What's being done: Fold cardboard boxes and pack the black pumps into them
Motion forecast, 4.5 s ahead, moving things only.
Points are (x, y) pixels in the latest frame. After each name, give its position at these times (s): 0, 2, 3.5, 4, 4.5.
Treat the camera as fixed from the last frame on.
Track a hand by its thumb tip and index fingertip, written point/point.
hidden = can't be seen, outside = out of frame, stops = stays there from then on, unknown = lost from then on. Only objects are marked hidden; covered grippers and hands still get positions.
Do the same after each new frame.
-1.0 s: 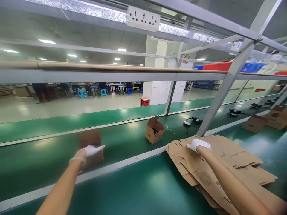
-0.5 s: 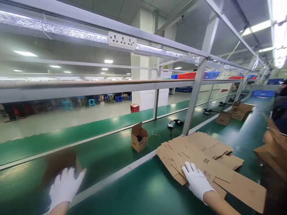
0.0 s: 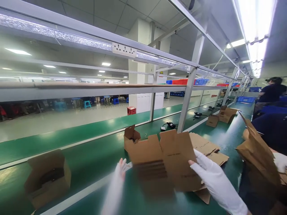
brown folding cardboard box: (164, 164) (158, 208) outside (141, 202) (136, 199)
left hand: (124, 169)/(124, 160) (155, 210)/(150, 186) outside unknown

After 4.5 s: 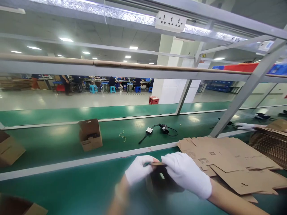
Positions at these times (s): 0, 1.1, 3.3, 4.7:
brown folding cardboard box: (161, 177) (141, 166) hidden (142, 169)
black pump with cord and adapter: (164, 128) (164, 128) (138, 152) hidden
left hand: (157, 167)/(159, 162) (135, 152)/(137, 154) (148, 171)/(138, 146) (129, 156)/(131, 158)
right hand: (170, 162)/(164, 163) (139, 174)/(142, 176) (181, 163)/(176, 157) unknown

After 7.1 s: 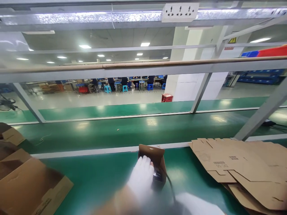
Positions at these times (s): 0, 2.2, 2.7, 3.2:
brown folding cardboard box: (154, 166) (134, 135) (122, 130) (122, 130)
black pump with cord and adapter: (157, 176) (132, 134) (122, 129) (122, 129)
left hand: (155, 190)/(152, 163) (138, 138)/(138, 137) (150, 145)/(149, 138) (146, 143)/(143, 138)

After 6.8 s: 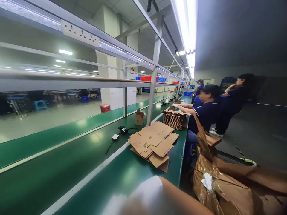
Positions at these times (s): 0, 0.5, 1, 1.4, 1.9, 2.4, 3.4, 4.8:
brown folding cardboard box: hidden (123, 207) (98, 192) (70, 212) outside outside outside outside
black pump with cord and adapter: (122, 130) (122, 130) (122, 130) (122, 130) (105, 139) (88, 170) outside outside
right hand: outside/(132, 214) (132, 202)/(125, 191) (106, 206)/(96, 207) (96, 145)/(94, 139) (103, 142)/(107, 142) unknown

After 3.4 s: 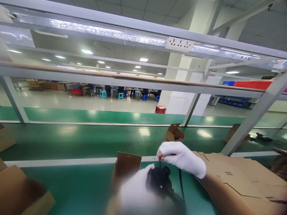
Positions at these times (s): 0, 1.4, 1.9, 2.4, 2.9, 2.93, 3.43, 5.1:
brown folding cardboard box: (126, 172) (134, 174) (131, 175) (132, 175) (132, 173) (132, 172) (133, 173) (140, 161)
black pump with cord and adapter: (159, 181) (130, 184) (124, 181) (130, 183) (138, 183) (138, 183) (127, 174) (141, 161)
left hand: (169, 204)/(166, 172) (119, 173)/(120, 176) (120, 168)/(119, 164) (119, 163)/(123, 155) unknown
right hand: (160, 158)/(157, 159) (125, 176)/(127, 174) (128, 185)/(130, 183) outside (146, 164)/(145, 160) (146, 164)/(145, 159) (134, 176)/(133, 175) (161, 171)/(157, 168)

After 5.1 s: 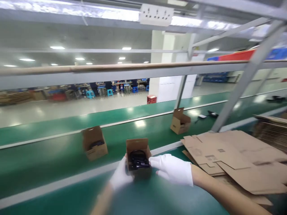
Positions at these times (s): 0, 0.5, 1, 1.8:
brown folding cardboard box: (139, 159) (128, 136) (121, 139) (121, 139)
black pump with cord and adapter: (139, 160) (129, 137) (122, 138) (122, 138)
left hand: (138, 176)/(136, 155) (137, 147)/(132, 141) unknown
right hand: (159, 171)/(154, 168) outside/(283, 183) (243, 194)/(246, 182) (196, 154)/(200, 153)

